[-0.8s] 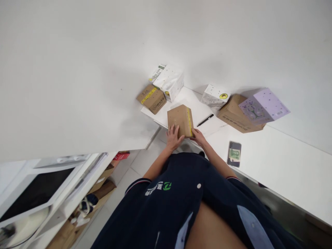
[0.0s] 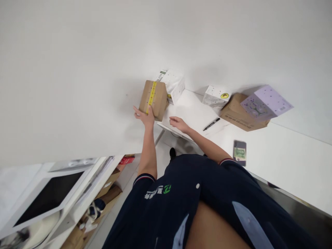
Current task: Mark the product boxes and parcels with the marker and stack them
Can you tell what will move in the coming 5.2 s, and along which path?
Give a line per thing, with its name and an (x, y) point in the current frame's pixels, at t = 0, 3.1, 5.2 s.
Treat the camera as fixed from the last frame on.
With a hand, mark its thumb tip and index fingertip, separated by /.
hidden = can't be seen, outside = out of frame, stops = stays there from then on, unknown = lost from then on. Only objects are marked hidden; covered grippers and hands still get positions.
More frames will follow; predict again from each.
brown cardboard box with yellow tape: (154, 100) (144, 93) (144, 93)
purple product box: (266, 104) (191, 130) (192, 131)
black marker: (211, 124) (211, 124) (212, 132)
left hand: (150, 108)/(134, 108) (190, 138)/(181, 125) (190, 140)/(186, 131)
right hand: (166, 120)/(166, 116) (198, 135)/(198, 125) (205, 126)/(202, 127)

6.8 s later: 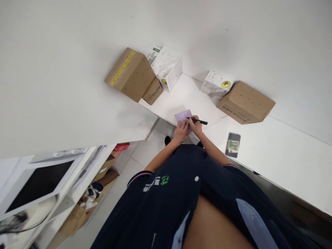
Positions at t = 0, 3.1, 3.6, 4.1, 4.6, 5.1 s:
smartphone: (233, 145) (187, 130) (187, 129) (210, 125) (234, 140) (233, 143)
right hand: (190, 119)/(191, 119) (192, 123)/(179, 130) (193, 123)/(180, 128) (216, 122)/(204, 124) (227, 141)/(238, 143) (202, 125)/(202, 123)

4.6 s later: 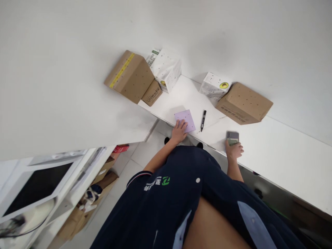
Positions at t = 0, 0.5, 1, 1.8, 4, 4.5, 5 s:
purple product box: (185, 121) (183, 122) (185, 121) (160, 55) stops
small white box with avocado print: (215, 86) (215, 86) (215, 86) (215, 86) (187, 113) (186, 117) (184, 113)
left hand: (187, 133)/(187, 124) (178, 126)/(175, 123) unknown
right hand: (226, 141)/(237, 143) (201, 126)/(201, 124) (187, 128)/(186, 129) (200, 136)/(200, 138) (207, 133)/(206, 132) (199, 121)/(198, 122) (193, 121)/(191, 123)

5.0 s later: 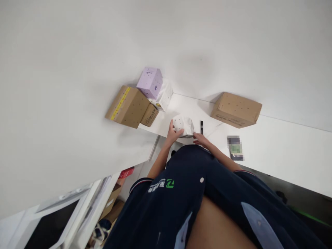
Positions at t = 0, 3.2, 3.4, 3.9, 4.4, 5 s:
small white box with avocado print: (183, 127) (181, 129) (180, 127) (189, 131) (185, 130) (184, 129)
black marker: (202, 128) (205, 131) (211, 128) (208, 126) (200, 128) (197, 129)
right hand: (194, 133)/(192, 135) (203, 132)/(206, 135) (204, 128)/(207, 131) (198, 124)/(197, 122) (189, 127)/(191, 127) (187, 126)/(188, 127)

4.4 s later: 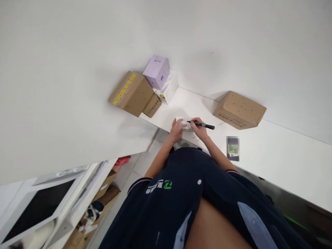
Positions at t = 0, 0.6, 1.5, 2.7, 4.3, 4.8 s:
black marker: (201, 124) (197, 125) (214, 122) (200, 123) stops
smartphone: (233, 148) (233, 148) (233, 148) (234, 147) (188, 136) (188, 133)
left hand: (182, 128)/(186, 125) (182, 130)/(187, 125) (183, 129)/(186, 126) (182, 129)/(186, 126) (179, 129)/(180, 133) (179, 126)/(180, 128)
right hand: (190, 122)/(192, 122) (188, 122)/(189, 122) (204, 117)/(204, 121) (226, 148)/(238, 150) (193, 131)/(183, 135) (194, 127)/(182, 132)

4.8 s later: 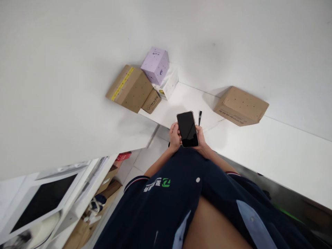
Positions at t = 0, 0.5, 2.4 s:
small white box with avocado print: (187, 115) (189, 113) (174, 86)
smartphone: (188, 129) (189, 129) (219, 140)
left hand: (179, 122)/(180, 124) (181, 122)/(182, 124) (177, 97)/(164, 94)
right hand: (193, 124)/(182, 129) (195, 123)/(183, 127) (223, 140)/(232, 139)

